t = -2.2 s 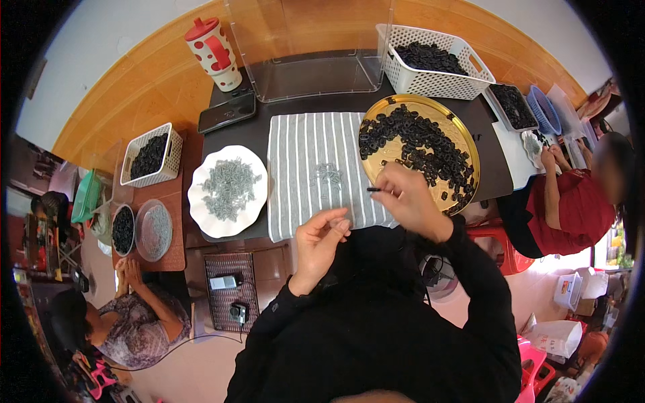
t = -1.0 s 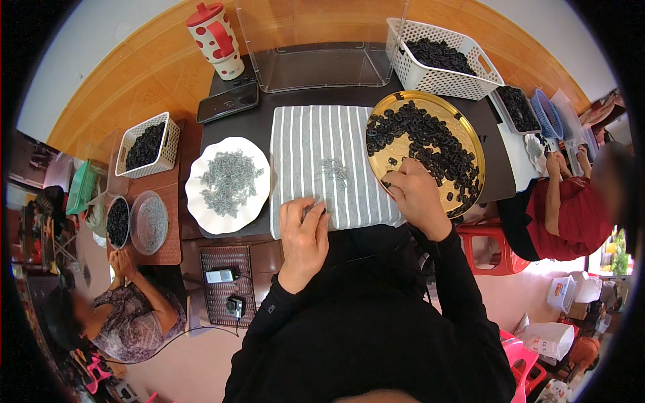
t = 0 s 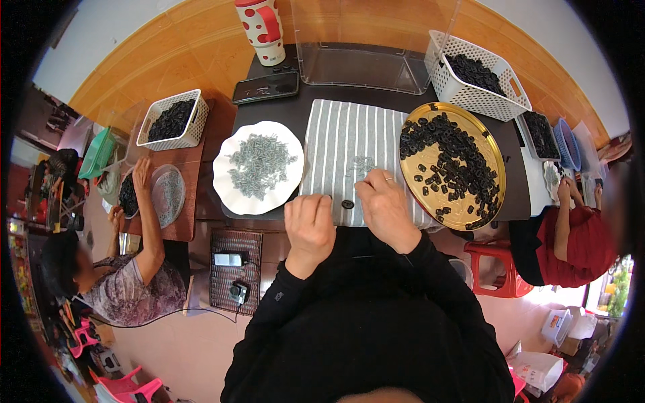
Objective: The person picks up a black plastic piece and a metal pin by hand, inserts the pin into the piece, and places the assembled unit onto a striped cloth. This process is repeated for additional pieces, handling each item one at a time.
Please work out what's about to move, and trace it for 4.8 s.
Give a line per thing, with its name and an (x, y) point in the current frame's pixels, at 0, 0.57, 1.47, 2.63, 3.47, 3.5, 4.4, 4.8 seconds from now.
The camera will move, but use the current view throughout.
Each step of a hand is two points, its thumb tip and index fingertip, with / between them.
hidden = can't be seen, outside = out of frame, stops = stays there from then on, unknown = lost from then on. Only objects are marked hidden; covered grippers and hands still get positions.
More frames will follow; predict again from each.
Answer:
black plastic piece: hidden hidden (347, 204) (328, 210) (333, 218) (331, 218) (357, 228) (352, 228)
black plastic piece: (348, 204) (348, 204) hidden (349, 205) (353, 198) (352, 198) (359, 213) (368, 199)
small metal pin: hidden hidden (352, 211) (324, 209) (329, 216) (328, 216) (357, 224) (351, 225)
left hand: (326, 209)/(328, 198) (332, 207)/(333, 196) (345, 218)/(348, 195) (323, 215)/(320, 193) (329, 221)/(328, 200) (327, 221)/(327, 200) (352, 231)/(356, 206) (347, 229)/(350, 205)
right hand: (366, 196)/(361, 188) (368, 200)/(365, 195) (358, 209)/(357, 209) (361, 208)/(357, 202) (359, 206)/(364, 200) (357, 205)/(362, 201) (365, 210)/(360, 208) (379, 202)/(376, 198)

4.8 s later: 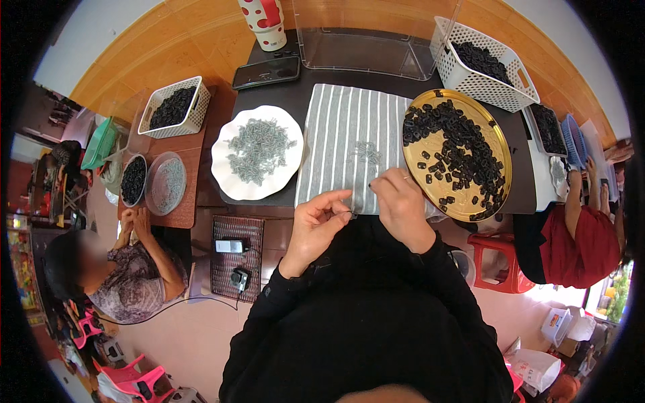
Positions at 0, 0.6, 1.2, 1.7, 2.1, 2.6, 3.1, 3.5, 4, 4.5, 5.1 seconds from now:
black plastic piece: (353, 215) (355, 216) (361, 216) (357, 214) (354, 215) (363, 211) (361, 209) (360, 210) (363, 209) (365, 212) (368, 211)
black plastic piece: (370, 185) (368, 195) (372, 195) (363, 189) (354, 187) (362, 197) (359, 202) (360, 204) (363, 206) (365, 210) (368, 210)
left hand: (347, 216)/(351, 191) (348, 216)/(353, 194) (354, 217)/(360, 195) (351, 217)/(356, 195) (348, 215)/(352, 193) (356, 214)/(360, 190) (354, 211)/(357, 193) (353, 211)/(356, 195) (357, 215)/(360, 197) (362, 218)/(364, 202) (364, 214)/(366, 204)
right hand: (381, 189)/(378, 184) (381, 195)/(383, 188) (377, 196)/(371, 191) (379, 194)/(369, 186) (366, 187)/(358, 182) (370, 197)/(366, 192) (368, 203)/(364, 198) (365, 214)/(362, 199) (366, 215)/(367, 200) (370, 214)/(371, 201) (374, 214)/(376, 209)

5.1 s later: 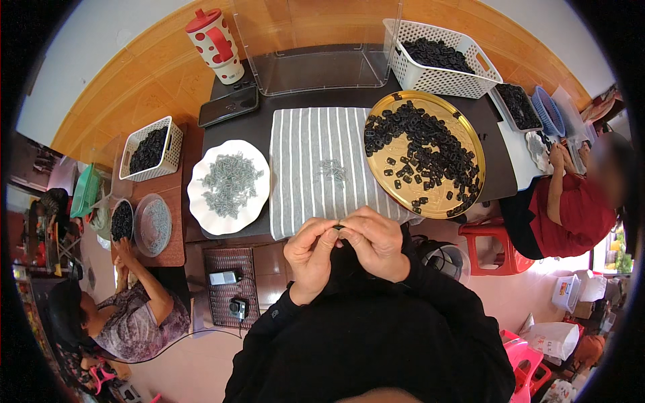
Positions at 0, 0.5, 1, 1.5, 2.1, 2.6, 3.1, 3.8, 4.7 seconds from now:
black plastic piece: (339, 228) (463, 32) (356, 202) (355, 213) (433, 25) hidden hidden hidden hidden
black plastic piece: (339, 227) (462, 29) (356, 200) (355, 212) (433, 24) hidden hidden hidden hidden
black plastic piece: hidden hidden hidden hidden hidden hidden hidden (335, 219) (321, 209)
left hand: (336, 230)/(336, 220) (339, 228)/(338, 210) (353, 209)/(350, 178) (358, 217)/(359, 202) (341, 219)/(341, 197) (337, 221)/(337, 204) (341, 225)/(343, 209) (336, 223)/(336, 208) (325, 216)/(322, 199)
right hand: (344, 229)/(345, 224) (464, 39)/(461, 35) (376, 211)/(369, 199) (372, 224)/(368, 212) (432, 74)/(427, 61) (407, 174)/(392, 161) (392, 170)/(392, 165) (349, 226)/(345, 216) (358, 201)/(355, 196)

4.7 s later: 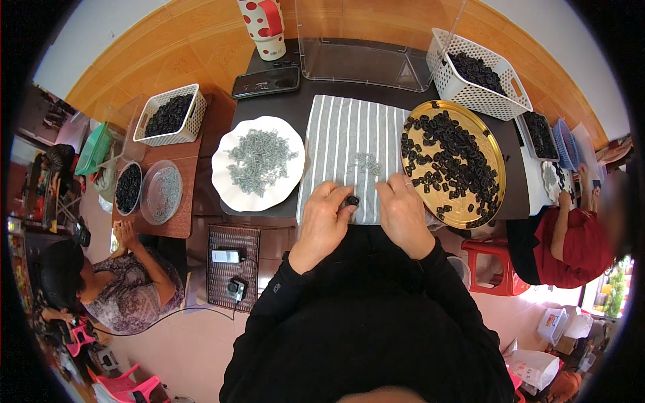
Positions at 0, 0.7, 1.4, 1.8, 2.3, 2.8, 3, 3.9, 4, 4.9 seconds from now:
black plastic piece: (352, 200) (358, 198) (366, 196) hidden hidden hidden hidden (339, 186) stops
small metal pin: hidden hidden (372, 187) (369, 186) (369, 184) hidden hidden hidden hidden (397, 199)
left hand: (351, 208)/(351, 191) (355, 205)/(360, 194) (366, 198)/(370, 188) (364, 192)/(365, 190) (364, 190)/(364, 190) (353, 189)/(356, 183) (343, 188)/(348, 177) (419, 189)/(420, 184) (418, 188)/(417, 184) (387, 203)/(392, 193)
right hand: (386, 199)/(384, 193) (387, 192)/(385, 188) (379, 189)/(375, 185) (375, 190)/(374, 189) (375, 189)/(376, 186) (382, 196)/(378, 190) (380, 200)/(379, 196) (421, 230)/(428, 227) (423, 229)/(428, 226) (404, 198)/(404, 200)

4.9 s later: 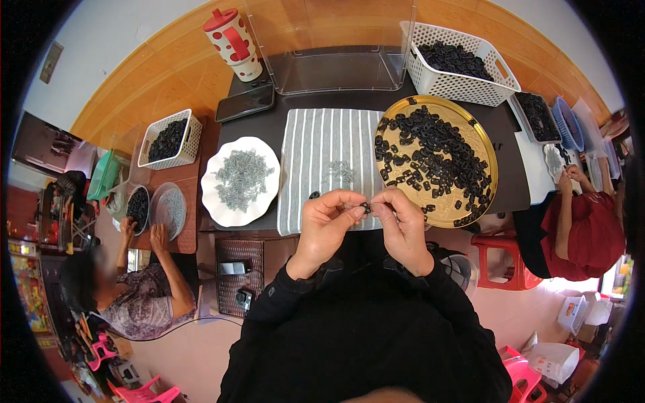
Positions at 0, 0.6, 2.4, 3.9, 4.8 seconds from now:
black plastic piece: (314, 194) (314, 194) (330, 198) (345, 217) (341, 217)
black plastic piece: (366, 208) (361, 213) (314, 224) (340, 222) (340, 221)
small metal pin: (370, 205) (363, 210) (313, 221) hidden hidden
left hand: (360, 209)/(364, 198) (356, 215)/(360, 204) (312, 228)/(312, 214) (336, 226)/(337, 212) (335, 227)/(331, 212)
right hand: (377, 203)/(377, 205) (371, 208)/(370, 210) (347, 204)/(346, 199) (354, 218)/(343, 209) (345, 229)/(336, 206)

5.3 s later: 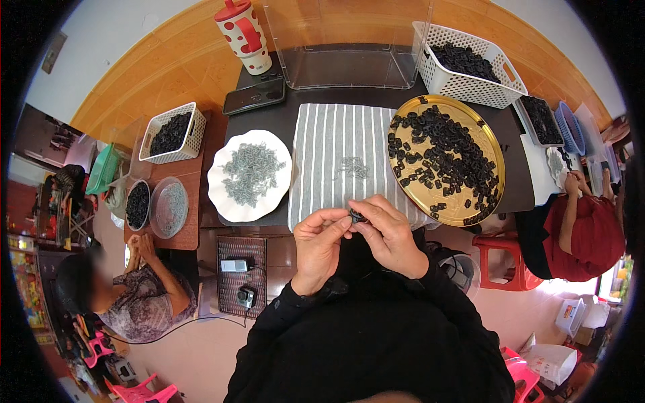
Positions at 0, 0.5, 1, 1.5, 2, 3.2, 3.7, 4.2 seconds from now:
black plastic piece: (356, 219) (359, 217) (371, 216) (354, 218) (360, 222) hidden hidden hidden
left hand: (344, 221)/(345, 209) (347, 219)/(345, 205) (360, 217)/(361, 203) (347, 225)/(345, 208) (353, 229)/(352, 209) (332, 235)/(335, 221) outside (360, 277)/(363, 269)
right hand: (359, 224)/(353, 202) (363, 222)/(359, 200) (371, 222)/(365, 204) (357, 225)/(351, 205) (362, 228)/(360, 206) (490, 85)/(482, 78) (447, 174)/(443, 166) (443, 190)/(447, 186)

